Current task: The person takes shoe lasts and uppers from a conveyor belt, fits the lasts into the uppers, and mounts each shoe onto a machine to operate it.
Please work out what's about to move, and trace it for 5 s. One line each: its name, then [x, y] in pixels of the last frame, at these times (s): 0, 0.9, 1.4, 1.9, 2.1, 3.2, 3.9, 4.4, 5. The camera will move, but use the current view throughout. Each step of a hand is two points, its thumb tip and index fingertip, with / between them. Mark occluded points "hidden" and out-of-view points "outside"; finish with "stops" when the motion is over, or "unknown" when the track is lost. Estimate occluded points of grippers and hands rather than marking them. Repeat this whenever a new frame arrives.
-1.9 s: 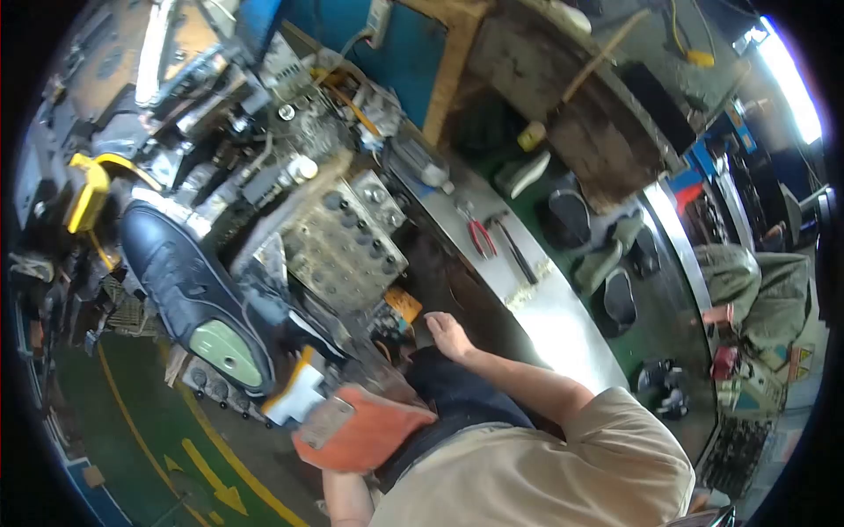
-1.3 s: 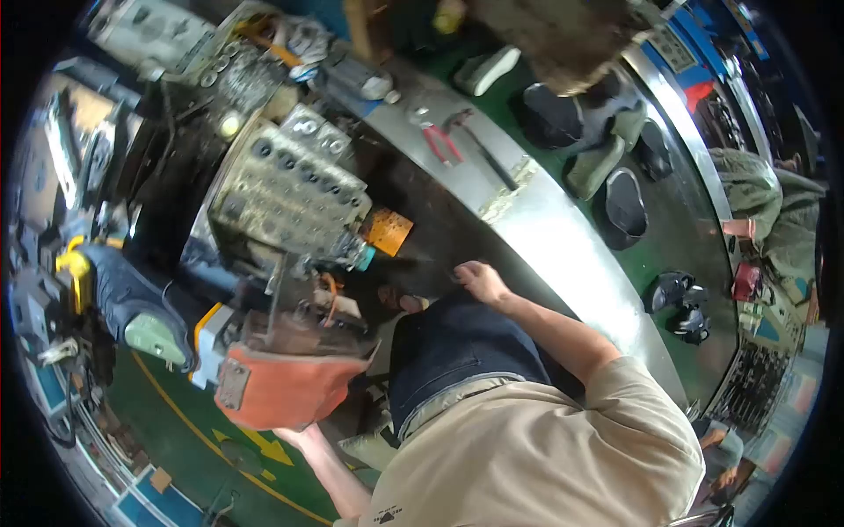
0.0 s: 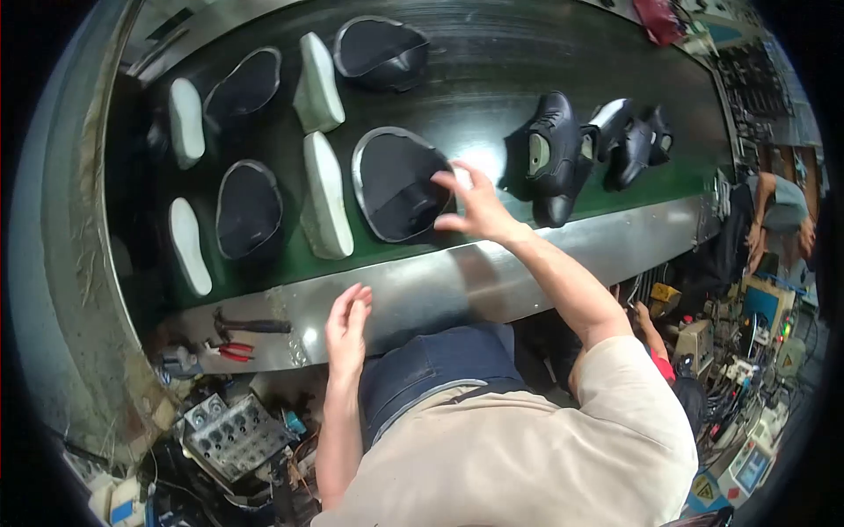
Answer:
black laced shoe upper: [401, 184] [308, 395] [359, 305] [375, 292] [367, 301] [291, 470] outside outside outside
green shoe last: [324, 195] [332, 200] [391, 210] [344, 378] [338, 383] outside outside outside outside
left hand: [358, 301]/[359, 286] [290, 418]/[281, 404] [294, 394]/[299, 382] [310, 380]/[316, 355] [303, 386]/[307, 362] [273, 514]/[285, 511] outside outside outside
right hand: [443, 220]/[442, 179] [300, 177]/[313, 152] [386, 200]/[379, 190] [414, 233]/[392, 235] [388, 237]/[367, 242] [209, 484]/[222, 488] outside outside outside

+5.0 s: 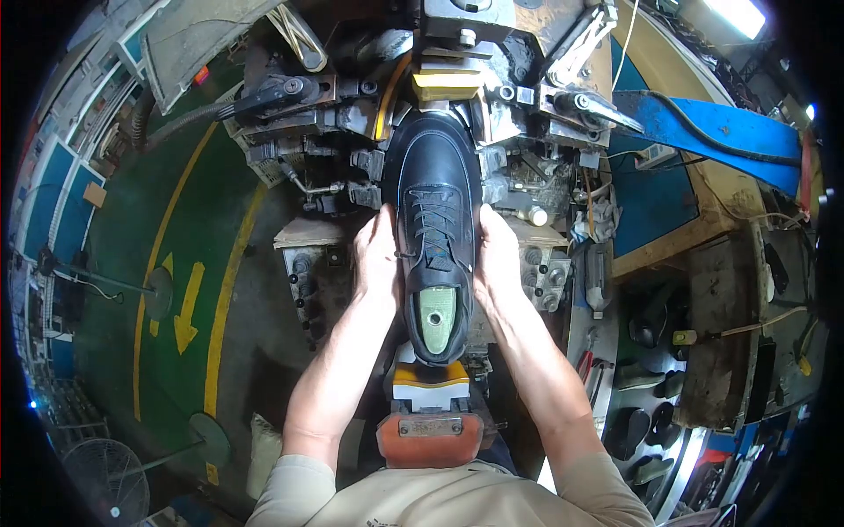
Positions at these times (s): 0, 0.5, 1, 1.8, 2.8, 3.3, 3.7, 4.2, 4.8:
black shoe on green last: hidden hidden hidden hidden hidden hidden hidden [530, 473] outside
left hand: [384, 206]/[408, 206] [385, 207]/[405, 208] [383, 224]/[400, 221] [359, 261]/[380, 256] [330, 313]/[315, 290] [408, 390]/[413, 379] [337, 387]/[358, 377] [569, 467]/[569, 465] [612, 513]/[610, 507]
right hand: [483, 209]/[468, 213] [481, 208]/[463, 209] [479, 217]/[457, 219] [502, 249]/[491, 241] [540, 324]/[539, 319] [511, 387]/[507, 383] [521, 414]/[512, 413] [584, 467]/[564, 468] outside

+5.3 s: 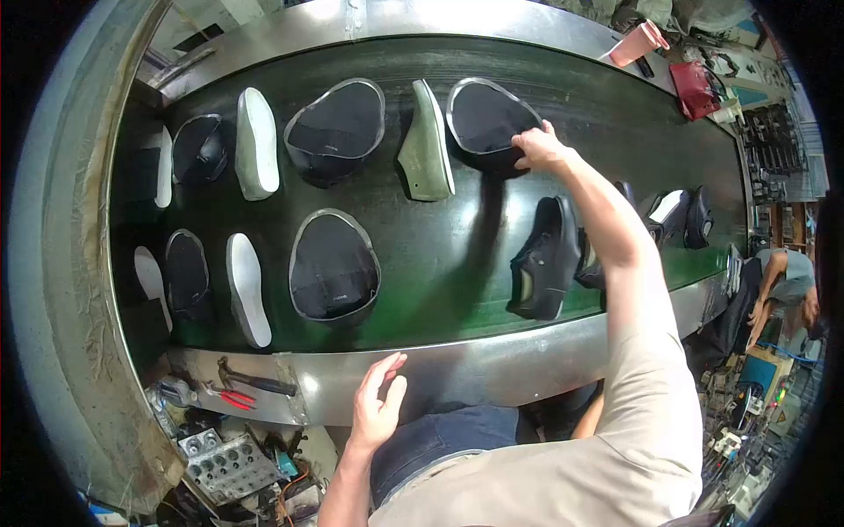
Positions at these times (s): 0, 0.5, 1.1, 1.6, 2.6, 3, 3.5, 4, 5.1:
black laced shoe upper: [493, 126] [462, 377] [307, 472] [352, 421] [365, 416] [342, 484] outside outside outside
green shoe last: [425, 142] [425, 142] [434, 251] [419, 319] [358, 470] outside outside outside outside
left hand: [401, 380]/[399, 354] [449, 397]/[446, 385] [317, 500]/[310, 483] [302, 482]/[313, 468] [319, 468]/[324, 456] [308, 501]/[323, 491] outside outside outside
right hand: [521, 168]/[515, 146] [409, 284]/[412, 271] [425, 249]/[453, 225] [403, 325]/[408, 287] [370, 363]/[362, 349] [284, 446]/[284, 445] outside/[212, 525] outside outside

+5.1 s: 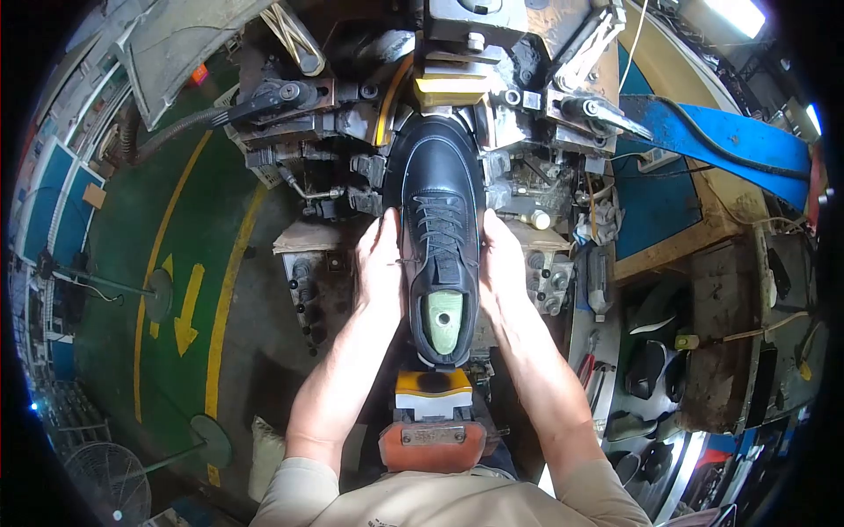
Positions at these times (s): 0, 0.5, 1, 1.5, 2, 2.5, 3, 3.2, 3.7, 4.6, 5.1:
black laced shoe upper: hidden hidden hidden hidden hidden hidden hidden hidden [463, 439] outside outside
green shoe last: hidden hidden hidden hidden hidden hidden hidden hidden [493, 484] outside hidden
black laced shoe upper: [623, 471] [623, 471] [623, 471] [623, 471] [623, 471] [623, 471] [623, 471] [623, 471] [623, 471] [621, 492] [630, 485]
green shoe last: [635, 430] [635, 430] [635, 430] [635, 430] [635, 430] [635, 430] [635, 430] [635, 430] [635, 430] [635, 430] [631, 451]
left hand: [389, 210]/[406, 209] [386, 217]/[405, 214] [391, 260]/[420, 260] [381, 262]/[408, 258] [318, 287]/[303, 266] [360, 375]/[360, 365] [378, 399]/[384, 395] [366, 397]/[373, 392] [534, 473]/[535, 470] [621, 501]/[620, 496] [630, 500]/[628, 493]
right hand: [489, 212]/[471, 213] [483, 212]/[463, 215] [482, 222]/[445, 226] [488, 226]/[454, 230] [545, 266]/[548, 262] [546, 321]/[549, 314] [514, 398]/[513, 392] [522, 414]/[517, 410] [577, 494]/[563, 470] [603, 506]/[603, 507] [665, 455]/[668, 457]

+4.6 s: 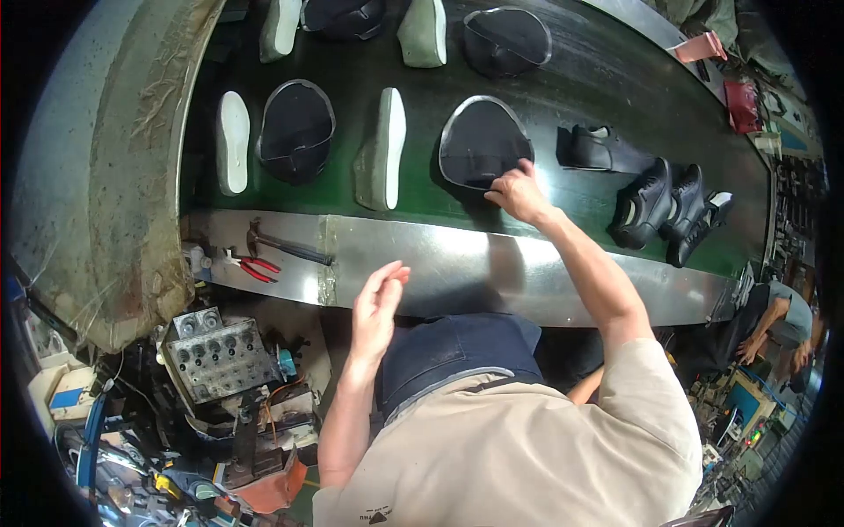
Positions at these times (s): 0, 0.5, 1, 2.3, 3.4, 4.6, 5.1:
black laced shoe upper: [485, 142] [355, 276] [316, 286] [410, 299] [227, 486] [188, 476] [188, 476]
green shoe last: [380, 149] [383, 155] [409, 169] [420, 366] [285, 507] [210, 483] [209, 487]
left hand: [397, 283]/[400, 264] [353, 324]/[355, 300] [319, 342]/[314, 325] [367, 353]/[380, 339] [226, 505]/[225, 496] [191, 487]/[188, 480] [192, 484]/[189, 478]
right hand: [490, 201]/[497, 194] [360, 111]/[377, 92] [373, 152]/[393, 120] [413, 199]/[404, 203] [183, 467]/[188, 466] [169, 460]/[174, 465] [170, 460]/[176, 466]

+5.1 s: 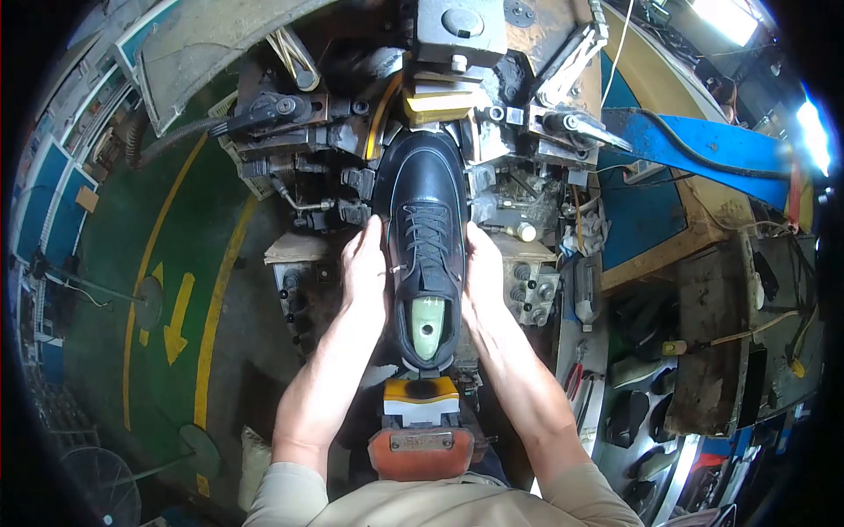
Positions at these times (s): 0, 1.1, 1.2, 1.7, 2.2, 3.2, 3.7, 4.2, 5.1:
black laced shoe upper: hidden hidden hidden hidden hidden hidden [522, 489] outside outside
left hand: [370, 218]/[393, 223] [366, 273]/[392, 270] [374, 268]/[402, 268] [276, 288]/[275, 281] [346, 356]/[340, 334] [382, 376]/[381, 370] [502, 471]/[497, 458] [604, 517]/[606, 506] [636, 518]/[642, 507]
right hand: [469, 223]/[457, 232] [467, 241]/[436, 250] [469, 236]/[437, 253] [523, 277]/[518, 275] [524, 334]/[518, 334] [501, 432]/[492, 433] [535, 480]/[534, 465] outside/[602, 523] [646, 515]/[645, 516]

